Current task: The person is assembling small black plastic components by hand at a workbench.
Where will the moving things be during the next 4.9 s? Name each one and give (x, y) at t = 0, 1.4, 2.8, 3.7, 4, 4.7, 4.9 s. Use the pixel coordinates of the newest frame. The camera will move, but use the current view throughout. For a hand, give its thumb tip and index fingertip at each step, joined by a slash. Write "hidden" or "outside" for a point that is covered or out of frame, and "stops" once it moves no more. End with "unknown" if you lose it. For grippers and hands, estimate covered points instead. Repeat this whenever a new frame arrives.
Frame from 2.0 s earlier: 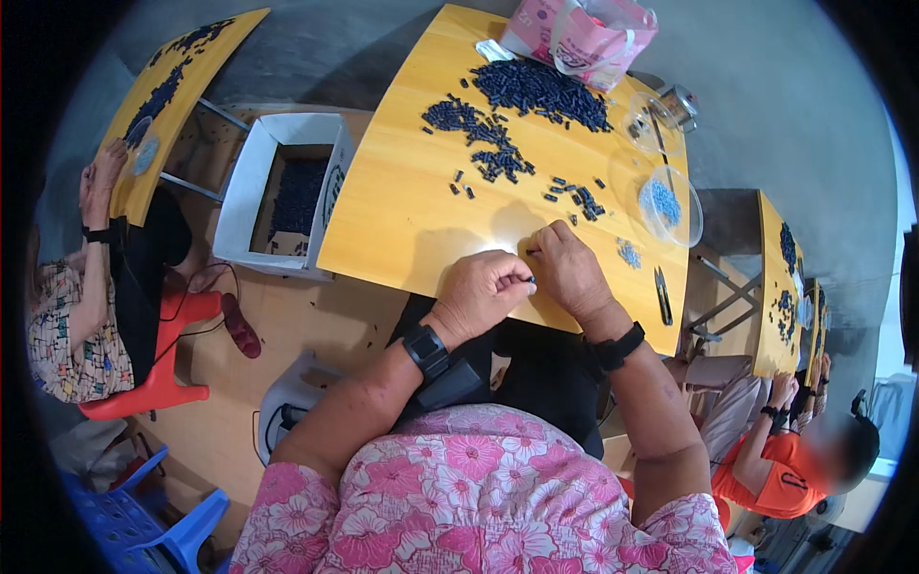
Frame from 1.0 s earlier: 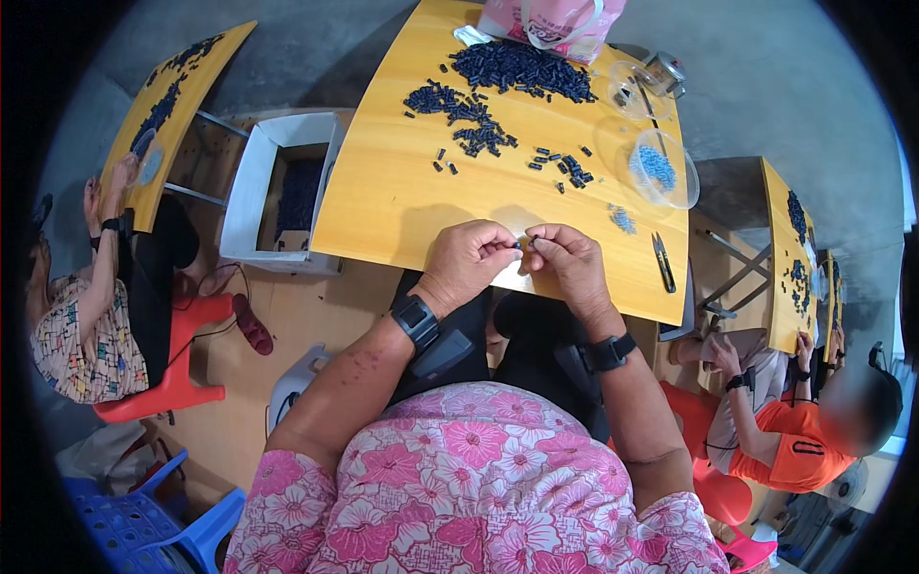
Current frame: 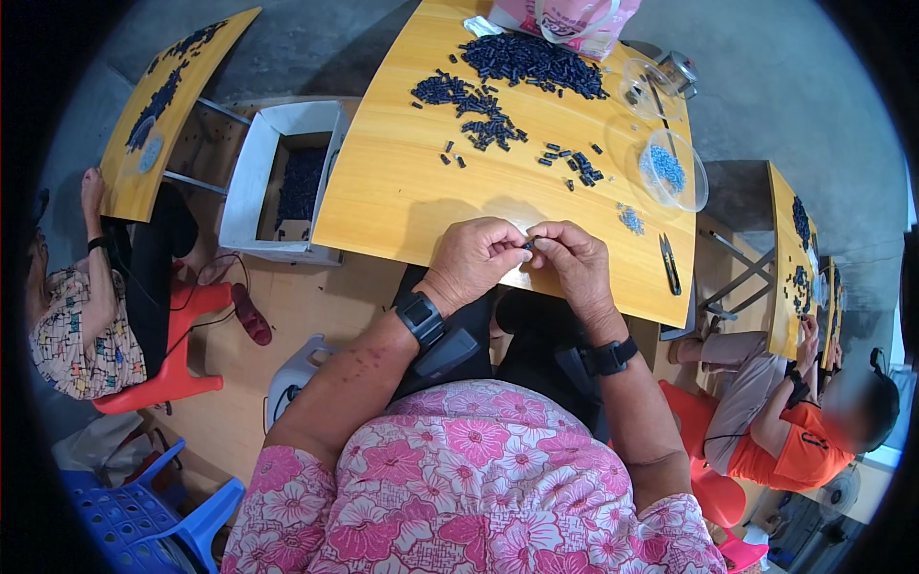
small black plastic sleeve: (528, 244) (521, 240) (526, 239) (547, 234) stops
left hand: (520, 255)/(517, 246) (512, 247)/(512, 246) (516, 241)/(518, 238) (500, 231)/(511, 224) (493, 233)/(503, 222) stops
right hand: (540, 243)/(530, 235) (533, 245)/(525, 231) (536, 240)/(528, 232) (548, 235)/(543, 224) (553, 233)/(553, 222) (559, 233)/(553, 216) (562, 230)/(557, 217)

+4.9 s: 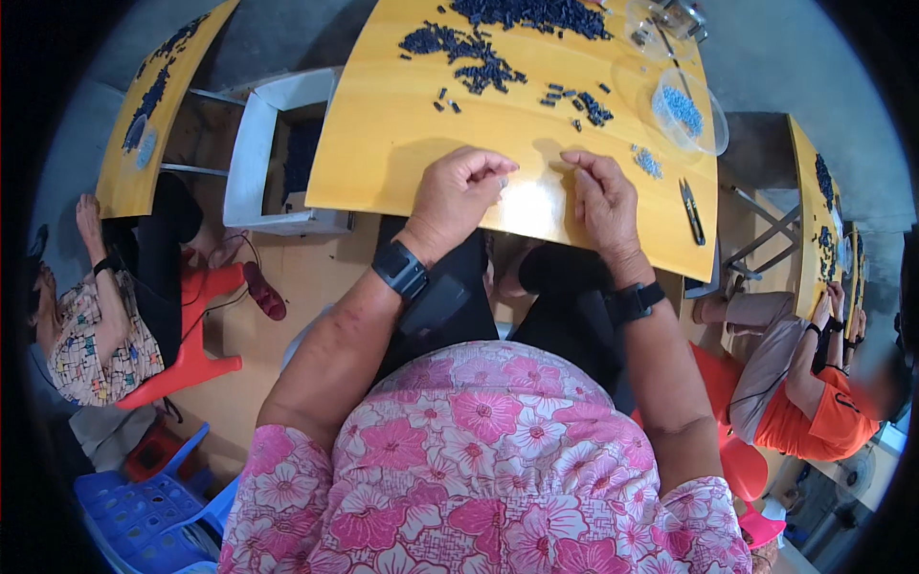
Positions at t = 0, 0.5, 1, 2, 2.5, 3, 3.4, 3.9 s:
thin metal pin: hidden (555, 169) (560, 179) (545, 191) hidden hidden hidden hidden
left hand: (500, 180)/(507, 172) (498, 179)/(507, 170) (469, 160)/(475, 152) (450, 135)/(451, 96) (522, 140)/(544, 113) (535, 141)/(555, 116) (533, 152)/(540, 146) (528, 171)/(540, 164)
right hand: (575, 176)/(567, 162) (584, 180)/(568, 170) (584, 183)/(576, 181) (558, 194)/(555, 188) (553, 193)/(554, 186) (553, 194)/(554, 189) (555, 194)/(555, 189) (572, 170)/(573, 161)

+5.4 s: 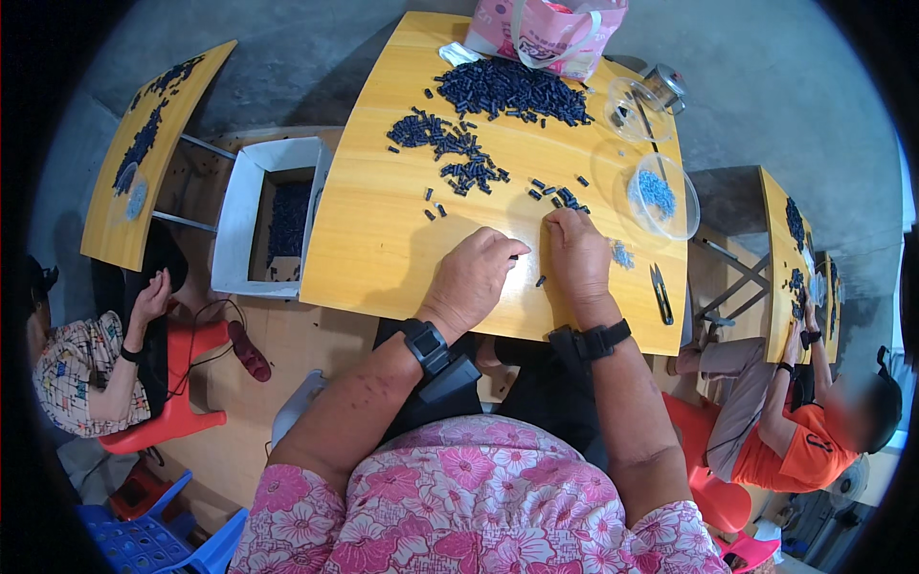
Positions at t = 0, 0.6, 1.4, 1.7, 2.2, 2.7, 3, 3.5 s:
thin metal pin: hidden (523, 246) (516, 242) (510, 242) (507, 236) hidden hidden hidden
left hand: (509, 264)/(518, 253) (506, 260)/(514, 232) (508, 262)/(515, 233) (505, 260)/(512, 233) (502, 252)/(505, 226) (494, 242)/(499, 223) (493, 240)/(499, 227) (498, 245)/(503, 231)
right hand: (553, 227)/(551, 226) (532, 254)/(534, 253) (525, 253)/(519, 247) (526, 256)/(520, 241) (517, 257)/(518, 240) (513, 263)/(512, 255) (513, 261)/(512, 256) (516, 250)/(511, 243)

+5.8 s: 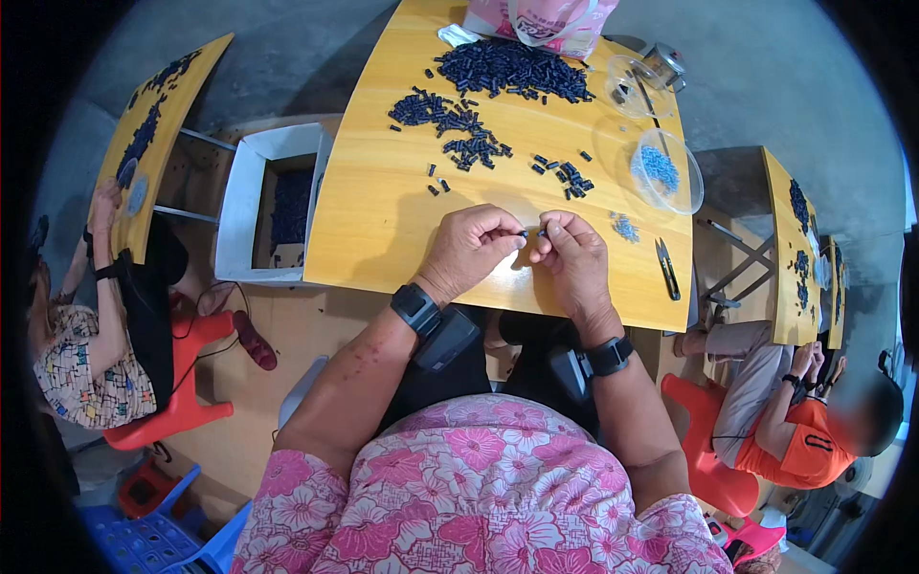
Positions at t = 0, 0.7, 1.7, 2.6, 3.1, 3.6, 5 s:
right hand: (547, 226)/(537, 221) (541, 225)/(531, 218) (534, 226)/(523, 221) stops

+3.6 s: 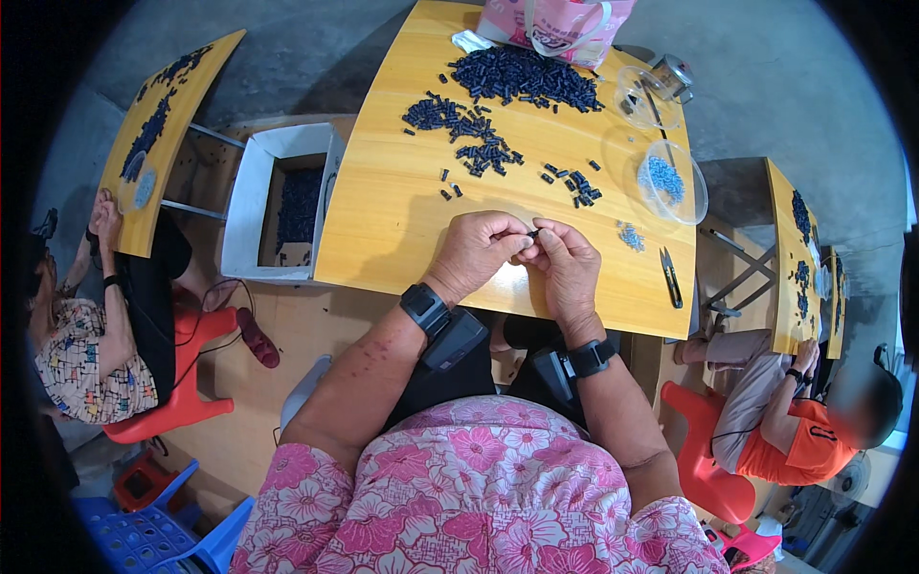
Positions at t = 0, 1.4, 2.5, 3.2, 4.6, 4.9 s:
right hand: (541, 233)/(532, 223) (542, 231)/(533, 223) (532, 239)/(526, 238) stops

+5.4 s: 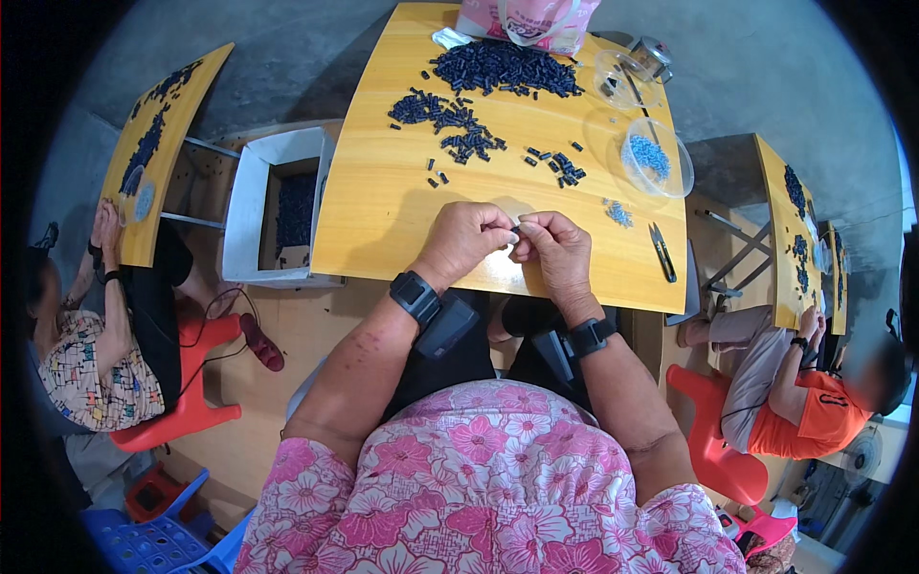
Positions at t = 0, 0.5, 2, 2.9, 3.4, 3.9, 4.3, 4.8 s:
small black plastic sleeve: (515, 230) (513, 228) (515, 224) (510, 233) (510, 226) (516, 257) hidden hidden
left hand: (508, 236)/(507, 231) (508, 235)/(506, 233) (505, 233)/(507, 230) (503, 242)/(503, 234) (503, 235)/(502, 228) (509, 264)/(509, 255) (507, 270)/(499, 257) (510, 274)/(504, 253)
right hand: (525, 224)/(519, 223) (523, 219)/(516, 221) (524, 230)/(512, 221) (518, 232)/(515, 229) (519, 229)/(513, 226) (521, 192)/(512, 180) (478, 211)/(472, 198) (464, 242)/(464, 218)

